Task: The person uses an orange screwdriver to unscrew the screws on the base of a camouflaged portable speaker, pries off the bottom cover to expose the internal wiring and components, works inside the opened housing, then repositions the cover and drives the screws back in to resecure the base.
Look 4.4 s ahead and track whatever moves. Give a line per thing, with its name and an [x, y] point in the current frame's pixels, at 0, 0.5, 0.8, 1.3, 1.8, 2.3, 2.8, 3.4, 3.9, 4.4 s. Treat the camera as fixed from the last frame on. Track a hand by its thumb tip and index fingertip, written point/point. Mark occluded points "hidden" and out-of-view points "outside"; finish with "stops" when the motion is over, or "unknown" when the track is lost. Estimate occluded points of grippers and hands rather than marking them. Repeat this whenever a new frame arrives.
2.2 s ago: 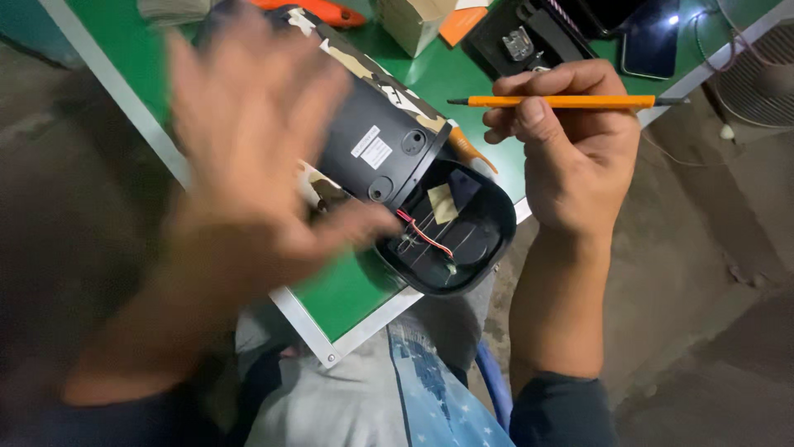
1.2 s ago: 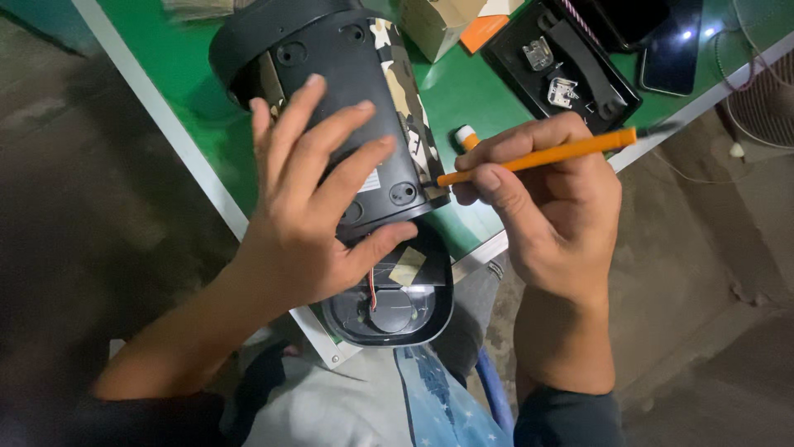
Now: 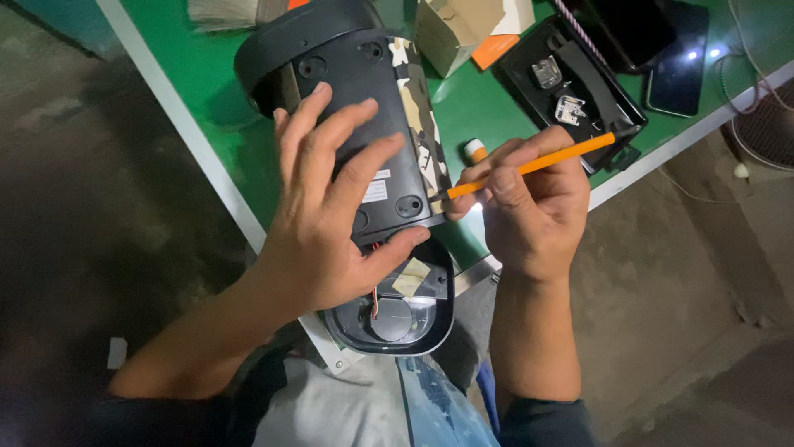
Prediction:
orange screwdriver: [531, 166] [532, 170] [534, 169] [570, 168] [540, 176] [562, 171] [481, 196] [462, 194] [456, 183] [503, 204]
camouflage speaker body: [357, 130] [358, 132] [367, 127] [377, 124] [376, 114] [383, 115] [382, 117] [383, 102] [387, 106] [394, 126]
black end cap with wires and tape: [391, 296] [393, 298] [387, 293] [391, 290] [370, 284] [376, 287] [377, 287] [378, 277] [393, 278] [452, 280]
black vented end cap: [301, 37] [305, 31] [317, 27] [321, 25] [336, 12] [341, 11] [342, 15] outside outside [336, 26]
left hand: [417, 236]/[403, 148] [400, 227]/[413, 143] [408, 233]/[413, 147] [378, 224]/[374, 152] [374, 198]/[354, 156] [376, 191]/[354, 158] [379, 199]/[351, 164] [380, 177]/[351, 148] [342, 117]/[302, 62] [327, 62]/[305, 11]
right hand: [501, 172]/[509, 172] [512, 171]/[512, 175] [521, 166]/[519, 166] [572, 167]/[551, 167] [541, 177]/[519, 173] [504, 191]/[501, 176] [416, 204]/[442, 138] [415, 185]/[436, 123] [420, 191]/[442, 117] [458, 189]/[489, 140]

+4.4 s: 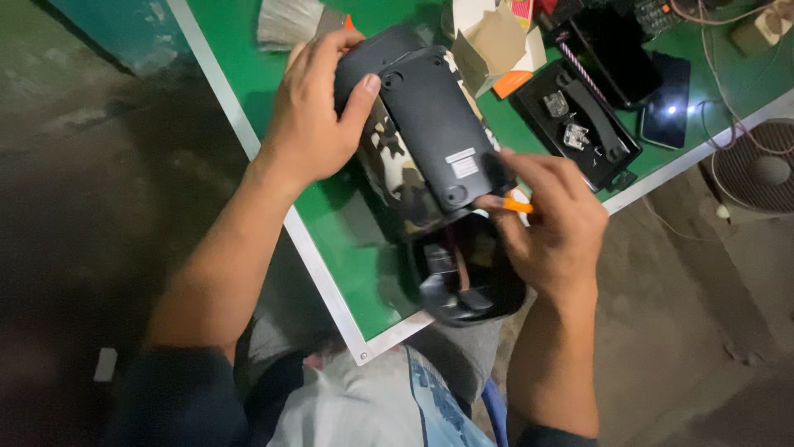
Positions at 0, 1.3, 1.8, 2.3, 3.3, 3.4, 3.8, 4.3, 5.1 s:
orange screwdriver: [517, 206] [518, 163] [508, 156] [507, 157] [497, 190] [498, 187] [508, 158] [503, 142] [493, 141]
camouflage speaker body: [424, 137] [436, 142] [435, 137] [433, 140] [437, 137] [439, 135] [442, 138] [429, 132] [424, 121]
black end cap with wires and tape: [471, 271] [493, 267] [497, 257] [495, 258] [497, 258] [499, 260] [506, 260] [495, 266] [470, 265]
black vented end cap: [378, 52] [358, 63] [356, 64] [359, 66] [356, 61] [358, 60] [361, 71] [344, 96] [347, 83]
left hand: [370, 80]/[356, 38] [418, 158]/[375, 68] [436, 192]/[376, 81] [434, 193]/[378, 82] [434, 196]/[375, 77] [433, 195]/[377, 75] [438, 193]/[381, 79] [467, 226]/[457, 138] [452, 200]/[460, 151]
right hand: [478, 193]/[507, 151] [488, 205]/[528, 151] [481, 197]/[535, 139] [476, 211]/[531, 146] [473, 203]/[533, 140] [476, 200]/[534, 138] [489, 196]/[526, 133] [482, 186]/[524, 137] [460, 178]/[518, 151]

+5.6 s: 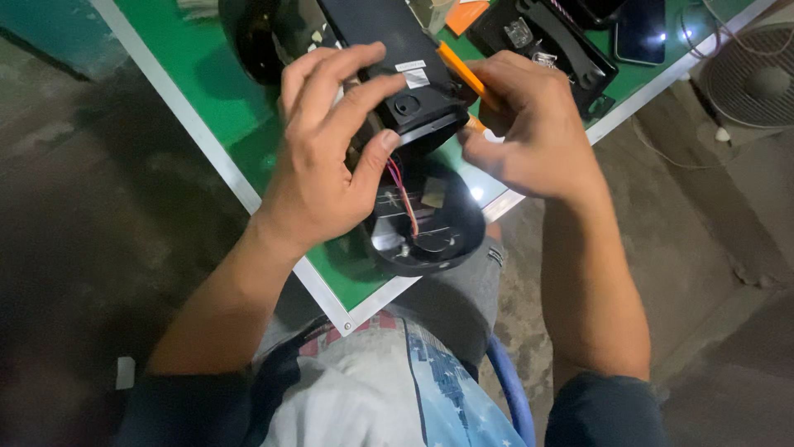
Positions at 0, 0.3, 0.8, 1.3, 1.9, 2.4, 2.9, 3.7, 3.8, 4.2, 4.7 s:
orange screwdriver: [463, 71] [481, 80] [480, 89] [402, 47] [437, 55] [434, 68] [422, 75] [450, 127] [452, 125] [445, 130] [479, 161]
camouflage speaker body: [366, 65] [378, 64] [374, 65] [377, 76] [376, 93] [379, 99] [376, 122] [380, 124] [378, 124] [366, 123] [401, 127]
black end cap with wires and tape: [424, 220] [419, 220] [418, 223] [424, 240] [428, 237] [432, 237] [441, 229] [433, 228] [435, 231] [433, 231] [449, 237]
black vented end cap: [252, 35] [252, 35] [252, 35] [252, 35] [239, 12] [248, 24] [246, 60] [239, 52] [242, 53] [251, 58] [272, 55]
left hand: [391, 138]/[395, 90] [386, 133]/[371, 84] [378, 142]/[365, 90] [377, 168]/[332, 99] [425, 218]/[300, 44] [424, 214]/[305, 72] [341, 157]/[279, 105] [322, 157]/[290, 112] [307, 141]/[294, 99] [271, 149]/[282, 75] [290, 133]/[263, 59]
right hand: [461, 138]/[457, 75] [450, 139]/[453, 80] [451, 144]/[447, 83] [375, 122]/[449, 73] [404, 138]/[462, 80] [395, 152]/[448, 72] [407, 172]/[433, 67] [425, 199]/[448, 95] [423, 196]/[448, 97] [417, 203]/[447, 95] [425, 228]/[480, 84]

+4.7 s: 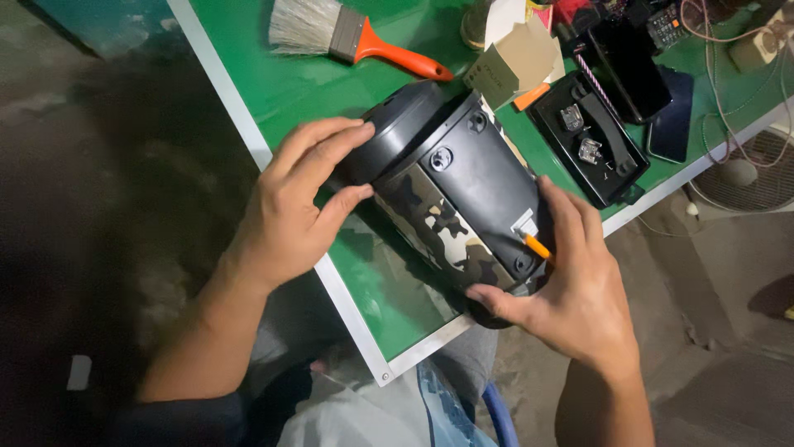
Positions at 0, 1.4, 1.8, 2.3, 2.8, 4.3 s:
orange screwdriver: [536, 246] [537, 258] [543, 260] [544, 264] [537, 268] [518, 257]
camouflage speaker body: [465, 199] [474, 208] [474, 210] [473, 211] [469, 215] [475, 211]
black end cap with wires and tape: [499, 310] [513, 313] stops
black vented end cap: [388, 134] [359, 195] [363, 201] [361, 205] [363, 206] [404, 109]
left hand: [367, 191]/[367, 128] [439, 141]/[415, 143] [425, 144]/[416, 144] [437, 154]/[438, 106] [437, 156]/[448, 124] [413, 232]/[485, 159]
right hand: [472, 294]/[548, 179] [481, 308]/[554, 189] [478, 291]/[543, 186] [475, 290]/[544, 193] [471, 292]/[545, 196] [490, 274]/[559, 209]

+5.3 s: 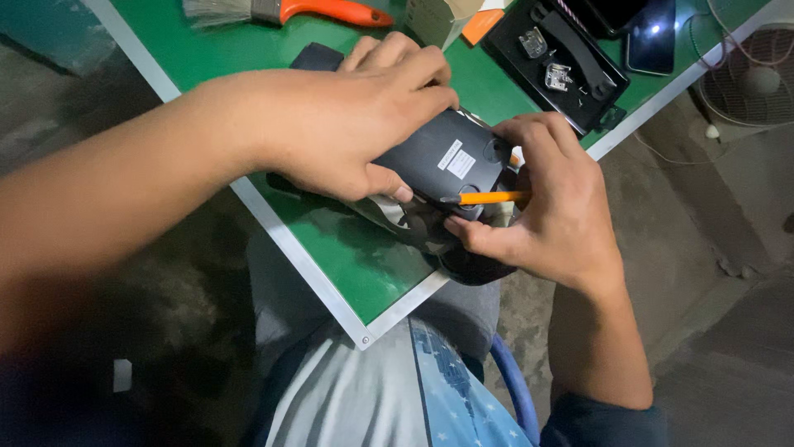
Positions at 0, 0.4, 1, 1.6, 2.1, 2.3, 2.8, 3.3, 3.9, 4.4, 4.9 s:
orange screwdriver: [490, 197] [497, 204] [485, 185] [472, 187] [504, 178] [506, 178] [463, 159] [459, 173] [494, 159] [502, 156] [494, 185]
camouflage speaker body: [416, 155] [415, 155] [419, 162] [411, 171] [416, 170] [418, 173] [412, 164] [408, 173] [420, 162] stops
black end cap with wires and tape: [478, 261] [476, 263] [460, 257] [450, 264] [456, 261] [460, 263] [453, 258] [453, 267] [467, 244] [470, 246] [455, 266]
black vented end cap: [316, 62] [316, 112] [316, 129] [327, 142] [331, 134] [335, 132] [336, 123] [334, 141] [343, 121] [342, 121] [307, 123]
left hand: [396, 199]/[448, 106] [322, 184]/[383, 21] [344, 188]/[343, 75] [337, 205]/[387, 62] [339, 210]/[392, 66] [339, 207]/[389, 65] [341, 204]/[380, 60] [339, 212]/[382, 70] [350, 203]/[379, 57] [350, 210]/[375, 57] [345, 235]/[247, 156]
right hand: [457, 217]/[496, 133] [464, 220]/[505, 134] [470, 228]/[490, 131] [439, 232]/[480, 146] [453, 229]/[495, 156] [454, 228]/[494, 149] [430, 219]/[459, 124] [425, 217]/[467, 138] [462, 218]/[481, 124] [469, 232]/[505, 131] [440, 239]/[497, 137]

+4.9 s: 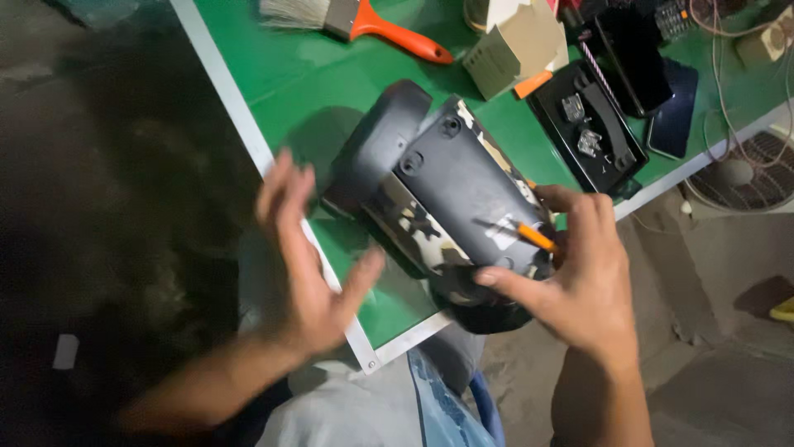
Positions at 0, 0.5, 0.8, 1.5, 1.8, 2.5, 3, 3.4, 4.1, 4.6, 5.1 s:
orange screwdriver: [536, 237] [492, 287] [482, 322] [551, 210] [576, 235] [524, 295] [503, 290] [509, 289] [505, 273] [526, 271] [538, 253]
camouflage speaker body: [459, 199] [431, 178] [444, 174] [427, 185] [427, 185] [421, 158] [422, 152] [429, 153] [423, 140] [429, 139] [423, 128]
black end cap with wires and tape: [486, 308] [385, 302] [349, 271] [335, 266] [335, 266] [344, 68] [362, 49] [380, 52] hidden hidden hidden
black vented end cap: [376, 147] [456, 76] [515, 103] [501, 117] [501, 117] [483, 241] [475, 246] [473, 245] [462, 254] [469, 250] [476, 246]
left hand: [387, 260]/[312, 168] [373, 167]/[381, 98] [401, 137]/[441, 84] [292, 290]/[269, 260] [410, 306]/[344, 239] [350, 100]/[371, 84] [345, 64]/[344, 94] [386, 112]/[371, 88] [371, 48]/[366, 57] [369, 57]/[365, 65] [356, 39]/[356, 47]
right hand: [475, 278]/[544, 191] [451, 298]/[489, 221] [446, 324]/[475, 241] [538, 216]/[556, 190] [535, 205]/[587, 157] [469, 283]/[528, 204] [456, 304]/[514, 223] [478, 296]/[517, 231] [507, 265]/[501, 224] [514, 260]/[518, 218] [521, 247]/[527, 205]

